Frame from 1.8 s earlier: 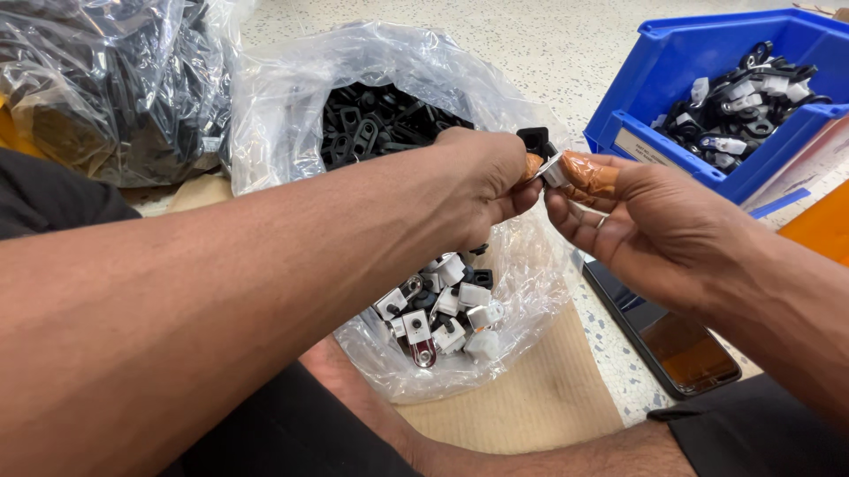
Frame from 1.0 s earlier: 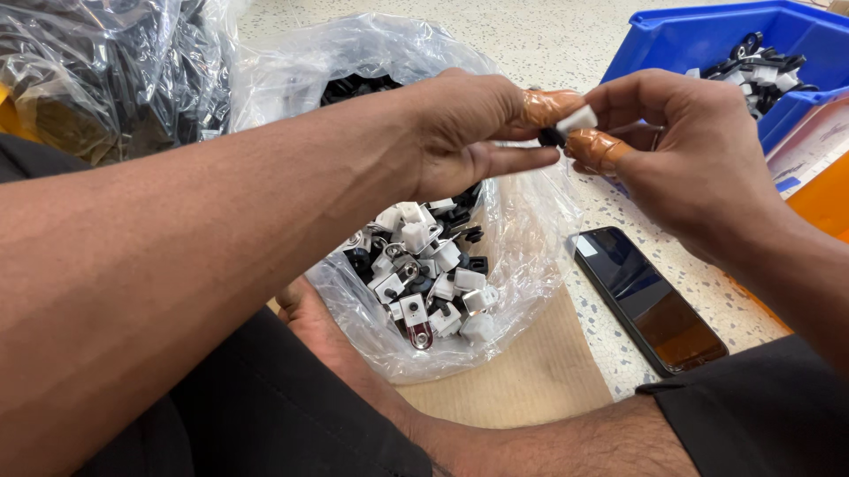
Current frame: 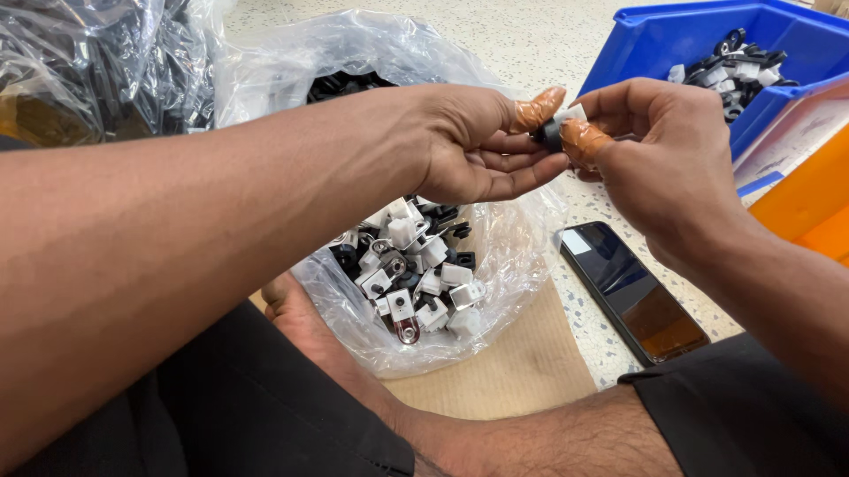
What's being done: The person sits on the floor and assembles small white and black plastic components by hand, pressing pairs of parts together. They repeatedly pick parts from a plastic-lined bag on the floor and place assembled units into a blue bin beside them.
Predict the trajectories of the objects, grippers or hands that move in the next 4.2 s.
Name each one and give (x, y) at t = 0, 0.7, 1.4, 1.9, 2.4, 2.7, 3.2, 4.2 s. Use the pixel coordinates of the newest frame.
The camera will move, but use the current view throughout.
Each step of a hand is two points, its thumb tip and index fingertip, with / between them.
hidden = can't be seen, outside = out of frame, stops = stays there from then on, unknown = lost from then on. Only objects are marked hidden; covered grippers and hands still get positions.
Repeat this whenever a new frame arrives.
black plastic cover: (550, 135) (541, 143) (567, 152) (551, 180) (531, 208) (512, 144) (546, 141) (559, 156)
white plastic block with metal tab: (572, 117) (562, 127) (584, 128) (567, 162) (546, 193) (533, 136) (538, 132) (547, 125)
left hand: (563, 107)/(559, 140) (541, 88)/(530, 129) (570, 110)/(574, 126) (560, 138)/(565, 143) (550, 171)/(545, 184) (548, 106)/(537, 133) (530, 117)/(543, 131) (548, 132)/(547, 146)
right hand: (577, 129)/(576, 118) (590, 139)/(569, 117) (605, 130)/(582, 116) (580, 121)/(553, 127) (555, 153)/(534, 157) (573, 126)/(555, 133) (557, 98)/(542, 123) (578, 114)/(553, 133)

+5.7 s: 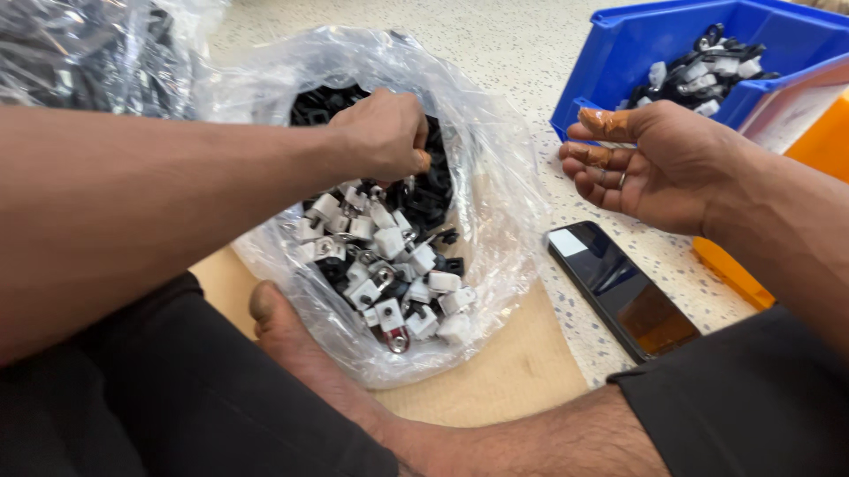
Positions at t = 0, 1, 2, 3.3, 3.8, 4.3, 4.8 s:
black plastic cover: hidden (485, 150) (482, 147) (535, 120) (520, 136) (520, 130) (522, 138)
white plastic block with metal tab: hidden hidden (509, 137) (532, 162) (535, 118) (526, 96) (525, 115)
left hand: (421, 173)/(405, 167) (485, 143)/(482, 164) (483, 163)/(492, 172) (518, 138)/(513, 116) (519, 113)/(524, 139) (516, 93)/(528, 91) (517, 102)/(530, 119)
right hand: (589, 115)/(572, 134) (486, 176)/(476, 181) (536, 160)/(531, 139) (552, 157)/(521, 149) (542, 132)/(529, 111) (555, 134)/(533, 126) (566, 90)/(543, 108)

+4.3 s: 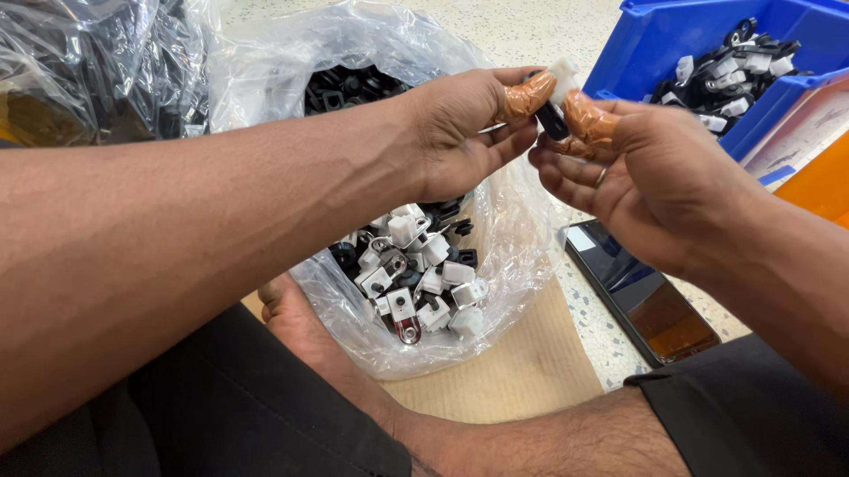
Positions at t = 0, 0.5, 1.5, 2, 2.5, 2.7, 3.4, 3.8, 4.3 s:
black plastic cover: (550, 121) (553, 129) (559, 163) (527, 113) (556, 139) (570, 128) (582, 145) (557, 140) outside
white plastic block with metal tab: (560, 83) (558, 104) (575, 148) (547, 102) (537, 92) (565, 120) (565, 108) (638, 46) outside
left hand: (550, 81)/(560, 79) (550, 90)/(562, 109) (577, 116)/(571, 133) (565, 84)/(559, 118) (540, 101)/(551, 124) (547, 98)/(555, 129) (558, 120)/(565, 136) (540, 108)/(553, 124) (512, 110)/(501, 117)
right hand: (590, 126)/(565, 116) (606, 78)/(577, 98) (590, 105)/(572, 94) (596, 111)/(579, 118) (572, 104)/(550, 119) (596, 116)/(571, 117) (592, 100)/(567, 102) (569, 97)/(550, 120) (708, 48)/(681, 58)

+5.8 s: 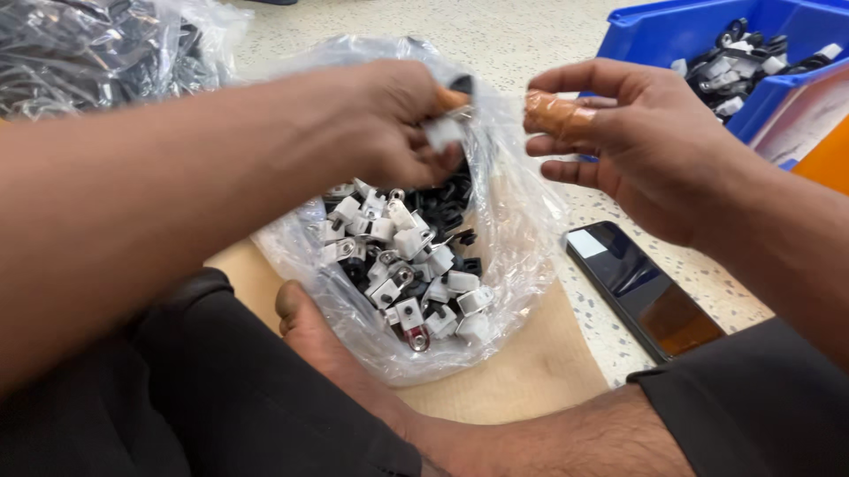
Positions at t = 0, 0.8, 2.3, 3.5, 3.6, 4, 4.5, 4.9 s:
black plastic cover: (460, 90) (495, 126) (521, 93) (538, 118) (531, 124) (539, 133) (537, 145) (542, 145)
white plastic block with metal tab: (443, 130) (543, 125) (563, 109) (567, 108) (558, 112) (568, 104) (554, 125) (544, 119)
left hand: (451, 91)/(455, 122) (487, 126)/(484, 139) (518, 129)/(540, 101) (529, 88)/(530, 136) (539, 88)/(538, 140) (534, 118)/(529, 108) (520, 115)/(528, 125) (529, 121)/(550, 129)
right hand: (541, 116)/(531, 95) (569, 110)/(566, 113) (568, 127)/(557, 113) (569, 120)/(566, 103) (562, 122)/(566, 100) (593, 124)/(573, 103) (594, 134)/(579, 117) (591, 92)/(574, 112)

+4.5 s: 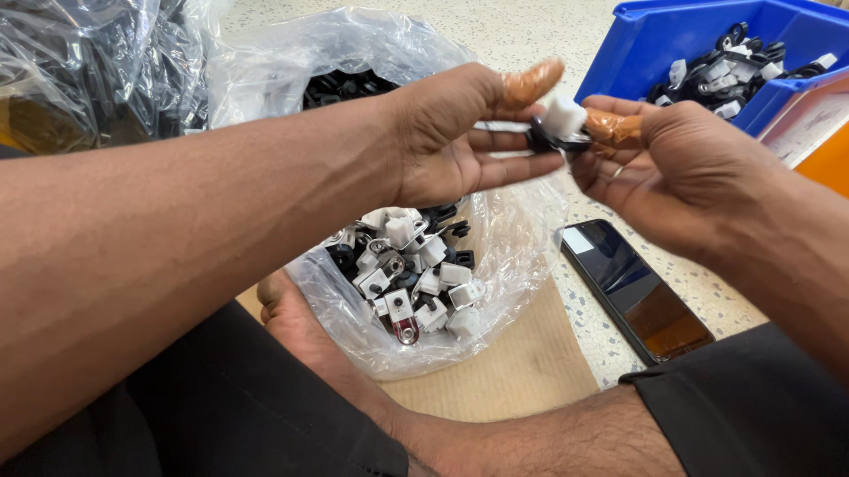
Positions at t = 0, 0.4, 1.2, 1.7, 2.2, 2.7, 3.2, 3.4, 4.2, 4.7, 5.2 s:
black plastic cover: (547, 138) (551, 138) (564, 151) (596, 278) (571, 265) (573, 131) (589, 63) (585, 56) (560, 140) (567, 115) (558, 130)
white plastic block with metal tab: (564, 118) (556, 110) (582, 131) (591, 135) (600, 140) (608, 144) (620, 74) (617, 66) (579, 120) (538, 78) (543, 84)
left hand: (532, 104)/(538, 116) (540, 111)/(562, 121) (568, 110)/(574, 124) (621, 205)/(618, 224) (461, 60)/(466, 67) (543, 91)/(537, 112) (557, 54)/(572, 50) (551, 52)/(568, 44) (555, 95)/(582, 103) (558, 103)/(547, 87) (535, 92)/(555, 122)
right hand: (607, 129)/(590, 111) (609, 84)/(587, 105) (604, 73)/(575, 84) (653, 17)/(639, 40) (580, 287)/(563, 249) (621, 108)/(594, 117) (645, 54)/(578, 95) (641, 54)/(576, 89) (614, 78)/(574, 93) (607, 99)/(571, 104) (587, 98)/(567, 104)

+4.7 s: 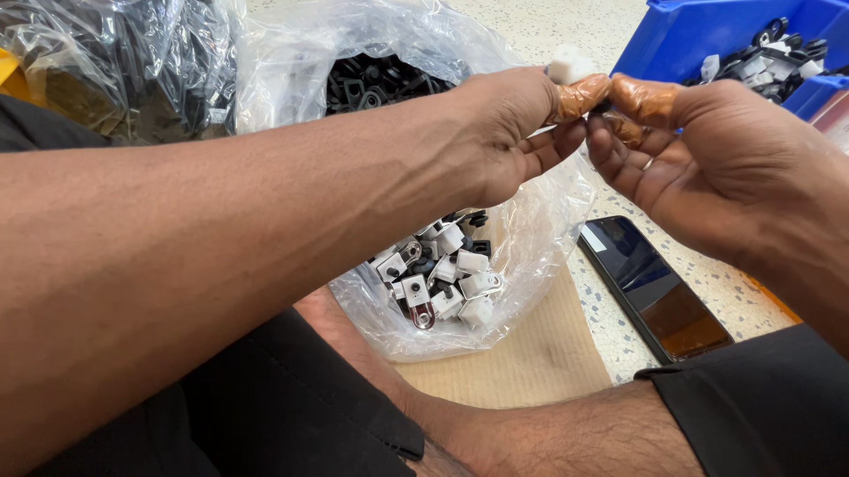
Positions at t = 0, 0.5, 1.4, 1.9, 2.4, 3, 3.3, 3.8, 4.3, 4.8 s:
black plastic cover: (600, 106) (588, 121) (608, 129) (594, 132) hidden hidden hidden hidden hidden hidden
white plastic block with metal tab: (572, 66) (577, 73) (586, 85) hidden hidden hidden hidden hidden hidden hidden
black plastic cover: hidden hidden hidden hidden hidden hidden hidden (529, 143) (545, 82) (575, 66)
white plastic block with metal tab: hidden hidden hidden hidden hidden hidden hidden (555, 147) (591, 80) (598, 107)
left hand: (591, 94)/(579, 77) (568, 81)/(587, 113) (597, 90)/(615, 99) (577, 105)/(581, 113) (439, 89)/(430, 88) (455, 157)/(462, 127) (423, 189)/(434, 166) (546, 126)/(546, 143) (567, 85)/(565, 76) (570, 99)/(571, 85)
right hand: (644, 90)/(604, 94) (622, 89)/(600, 95) (644, 68)/(605, 89) (612, 97)/(581, 121) (713, 75)/(694, 87) (681, 104)/(643, 113) (652, 109)/(623, 125) (569, 157)/(561, 123) (623, 114)/(614, 71) (605, 112)/(596, 89)

